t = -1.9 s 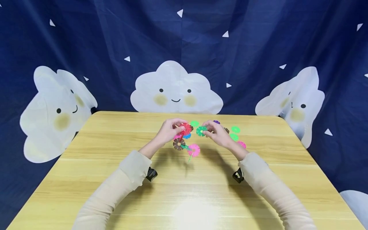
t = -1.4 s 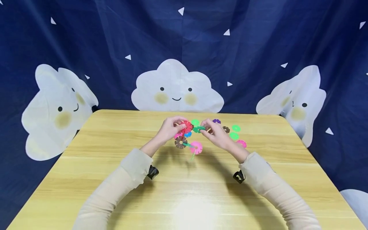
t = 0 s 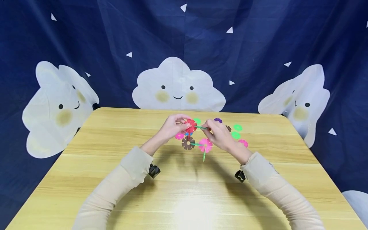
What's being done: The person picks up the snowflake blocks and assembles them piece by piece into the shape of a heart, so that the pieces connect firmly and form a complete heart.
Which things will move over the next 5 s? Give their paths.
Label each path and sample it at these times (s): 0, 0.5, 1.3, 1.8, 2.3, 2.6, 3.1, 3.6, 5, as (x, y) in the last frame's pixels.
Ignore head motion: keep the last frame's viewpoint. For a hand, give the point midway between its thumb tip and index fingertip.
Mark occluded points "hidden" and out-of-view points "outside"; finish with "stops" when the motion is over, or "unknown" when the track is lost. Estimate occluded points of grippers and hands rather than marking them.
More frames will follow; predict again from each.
multicolored snowflake block chain: (193, 142) (193, 142) (190, 142) (187, 144) (186, 145) (185, 146) (187, 146) (186, 147) (183, 144)
teal snowflake block: (202, 127) (203, 128) (204, 127) (203, 128) (201, 129) (198, 131) (200, 128) (201, 130) (194, 128)
yellow snowflake block: (205, 131) (205, 131) (205, 131) (205, 131) (205, 131) (205, 131) (205, 131) hidden (210, 137)
left hand: (190, 123) (191, 123) (189, 123) (193, 126) (194, 127) (195, 128) (193, 127) (198, 129) (197, 130)
right hand: (202, 129) (203, 129) (206, 128) (204, 130) (203, 129) (202, 131) (200, 128) (199, 131) (210, 138)

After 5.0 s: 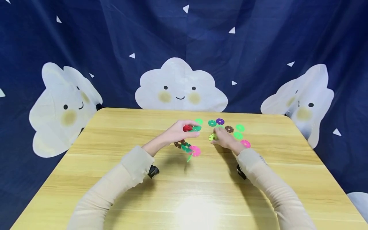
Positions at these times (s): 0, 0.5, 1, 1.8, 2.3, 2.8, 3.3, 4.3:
teal snowflake block: (196, 128) (191, 125) (193, 127) (194, 124) (194, 124) (196, 126) (192, 128) (188, 128)
yellow snowflake block: (212, 137) (210, 124) (205, 121) (203, 120) (201, 119) (203, 121) (200, 122) (196, 122)
left hand: (199, 130) (194, 126) (195, 128) (198, 124) (198, 123) (197, 123) (200, 120) (194, 119)
right hand: (212, 139) (209, 120) (206, 120) (203, 120) (201, 119) (203, 120) (206, 117) (244, 143)

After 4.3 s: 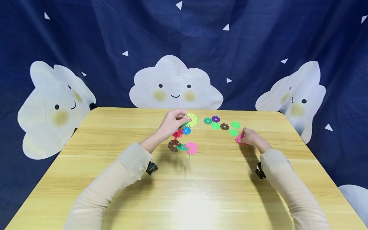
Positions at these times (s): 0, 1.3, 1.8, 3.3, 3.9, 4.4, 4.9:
pink snowflake block: (240, 139) (207, 119) (206, 119) (199, 114) (202, 116) (202, 119) (204, 119)
left hand: (189, 117) (194, 120) (195, 123) (191, 115) (193, 117) (195, 120) (197, 121)
right hand: (240, 140) (206, 114) (204, 115) (200, 109) (201, 112) (203, 114) (205, 116)

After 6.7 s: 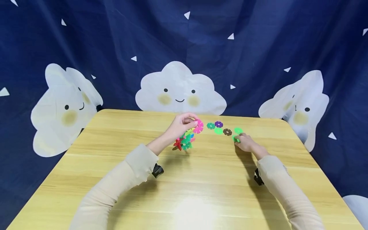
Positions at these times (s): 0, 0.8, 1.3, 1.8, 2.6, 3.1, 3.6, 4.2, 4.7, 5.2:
multicolored snowflake block chain: (185, 139) (183, 140) (183, 142) (184, 143) (184, 142) (185, 144) (189, 148) (187, 150) (195, 147) (191, 144)
teal snowflake block: (186, 140) (182, 141) (182, 143) (185, 143) (183, 142) (185, 142) (189, 147) (187, 148) (195, 146) (191, 143)
yellow snowflake block: (189, 132) (189, 133) (189, 134) (189, 136) (188, 135) (190, 136) (195, 139) (193, 139) (197, 137) (193, 136)
pink snowflake block: (198, 127) (196, 128) (197, 130) (199, 132) (197, 133) (200, 134) (204, 136) (203, 135) (204, 131) (199, 132)
light green snowflake block: hidden (233, 136) (218, 126) (210, 124) (203, 125) (206, 126) (210, 125) (208, 125) (206, 121) (203, 120)
left hand: (197, 121) (197, 123) (198, 126) (200, 127) (198, 128) (200, 129) (204, 130) (203, 128) (202, 122) (203, 120)

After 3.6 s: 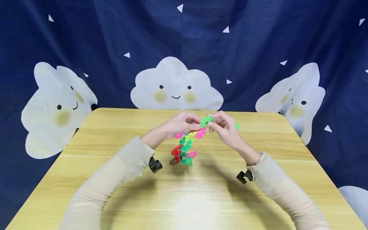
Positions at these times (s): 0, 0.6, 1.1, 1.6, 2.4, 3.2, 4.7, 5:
multicolored snowflake block chain: (186, 146) (184, 147) (192, 144) (188, 141) (186, 140) (177, 135) stops
teal snowflake block: (186, 144) (184, 145) (191, 143) (188, 140) (185, 134) hidden hidden hidden
yellow snowflake block: (191, 136) (190, 136) (193, 135) (190, 133) (190, 131) (182, 126) stops
pink snowflake block: (201, 132) (199, 132) (201, 128) (195, 128) (192, 125) hidden (186, 121) (186, 121)
light green snowflake block: (206, 121) (204, 121) (202, 117) (200, 116) (199, 115) (190, 113) (192, 115) (192, 115)
brown snowflake block: hidden hidden hidden hidden hidden (224, 131) (222, 129) (216, 115)
left hand: (200, 126) (199, 125) (198, 118) (199, 117) (198, 113) (188, 108) (190, 111) (190, 110)
right hand: (207, 121) (206, 120) (204, 115) (200, 117) (203, 115) (224, 132) (222, 128) (216, 111)

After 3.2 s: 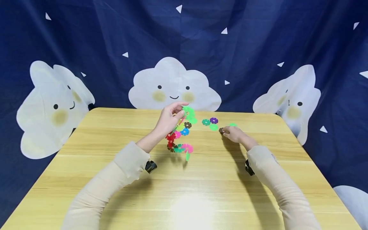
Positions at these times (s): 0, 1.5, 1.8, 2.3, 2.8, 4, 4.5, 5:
multicolored snowflake block chain: (175, 135) (178, 135) (178, 136) (184, 140) (182, 143) (179, 141) (176, 133) (177, 121)
yellow snowflake block: (180, 127) (182, 127) (183, 127) hidden hidden hidden hidden (181, 113)
pink snowflake block: hidden (185, 121) (185, 121) (192, 124) (193, 124) (192, 119) (187, 115) (182, 105)
light green snowflake block: (188, 113) (191, 115) (190, 115) (198, 117) (199, 116) (197, 113) (195, 108) (188, 97)
brown snowflake block: (222, 131) (220, 129) (214, 115) (208, 109) (205, 110) (203, 109) (202, 103) (192, 88)
left hand: (186, 108) (188, 111) (189, 111) (196, 114) (198, 114) (197, 109) (194, 105) (185, 92)
right hand: (222, 133) (220, 128) (214, 111) (207, 104) (205, 104) (202, 105) (202, 98) (190, 130)

